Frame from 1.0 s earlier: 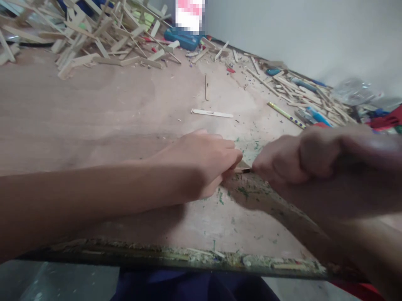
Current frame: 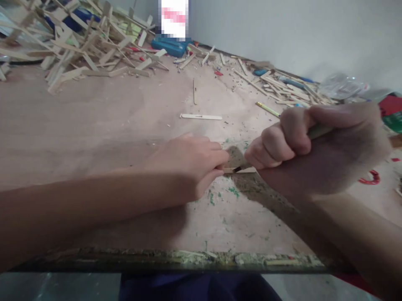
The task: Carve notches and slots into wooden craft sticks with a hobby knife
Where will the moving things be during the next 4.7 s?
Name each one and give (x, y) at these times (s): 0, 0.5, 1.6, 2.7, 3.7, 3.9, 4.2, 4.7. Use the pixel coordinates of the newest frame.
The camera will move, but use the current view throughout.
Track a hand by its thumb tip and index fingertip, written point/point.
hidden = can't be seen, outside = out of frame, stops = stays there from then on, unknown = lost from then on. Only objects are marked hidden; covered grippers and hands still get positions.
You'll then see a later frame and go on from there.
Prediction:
hobby knife with olive handle: (280, 148) (275, 152) hidden (269, 152) (269, 144) (274, 141) (277, 142) (289, 156)
right hand: (306, 92)/(306, 140) (318, 119)/(318, 155) unknown

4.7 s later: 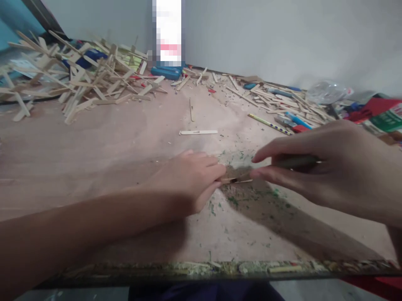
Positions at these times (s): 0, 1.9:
hobby knife with olive handle: (273, 167) (277, 176)
right hand: (249, 167)/(259, 175) (261, 175)/(269, 187)

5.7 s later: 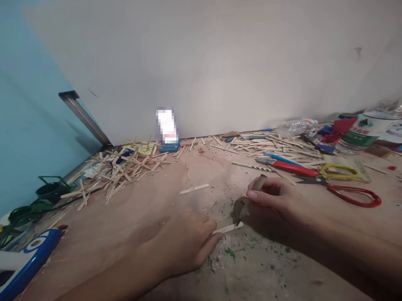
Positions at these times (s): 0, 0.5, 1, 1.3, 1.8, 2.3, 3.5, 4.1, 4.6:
hobby knife with olive handle: (250, 197) (248, 199) (249, 196) (245, 197) (247, 197) (249, 210) (255, 214) (241, 211) (242, 211)
left hand: (219, 232)/(207, 242) (219, 233)/(207, 241) (220, 234)/(206, 242) (220, 232)/(206, 240) (212, 229)/(209, 239) (214, 227)/(213, 238) (214, 229)/(216, 237) (212, 229)/(214, 242) (212, 229)/(211, 241)
right hand: (243, 188)/(245, 193) (240, 189)/(239, 194) (241, 188)/(240, 193) (240, 195)/(236, 195) (239, 197)/(241, 197) (239, 216)/(245, 211) (250, 223)/(254, 228) (233, 225)/(241, 236) (220, 212)/(242, 216)

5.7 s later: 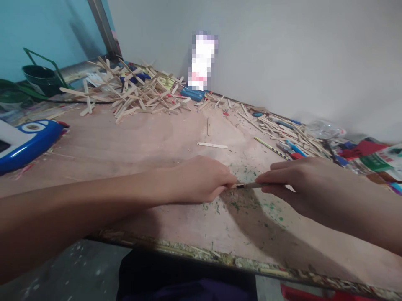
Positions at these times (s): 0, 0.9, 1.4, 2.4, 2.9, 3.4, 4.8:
hobby knife with olive handle: (264, 184) (258, 183) (255, 183) (268, 184) hidden hidden (279, 177)

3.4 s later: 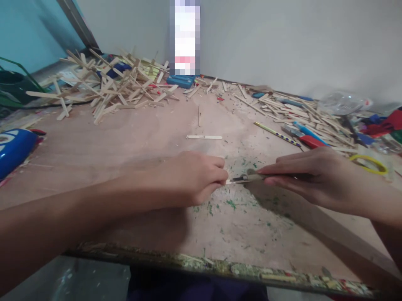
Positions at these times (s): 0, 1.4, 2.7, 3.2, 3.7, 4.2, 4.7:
hobby knife with olive handle: hidden (283, 168) hidden (275, 176) (280, 181) (282, 181) (295, 170)
left hand: (218, 182)/(217, 191) (220, 180)/(218, 191) (222, 177)/(218, 190) stops

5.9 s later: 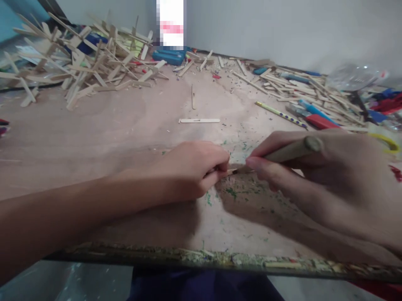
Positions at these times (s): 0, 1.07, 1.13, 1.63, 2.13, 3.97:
hobby knife with olive handle: (274, 158) (289, 160) (290, 160) (295, 164) (299, 171) hidden
wooden craft stick: (229, 172) (233, 171) (233, 172) (232, 173) (236, 173) (237, 176)
left hand: (218, 170)/(216, 179) (222, 169)/(215, 181) (222, 168)/(215, 180) (220, 169)/(214, 182) (227, 184)/(218, 197) (223, 169)/(221, 185)

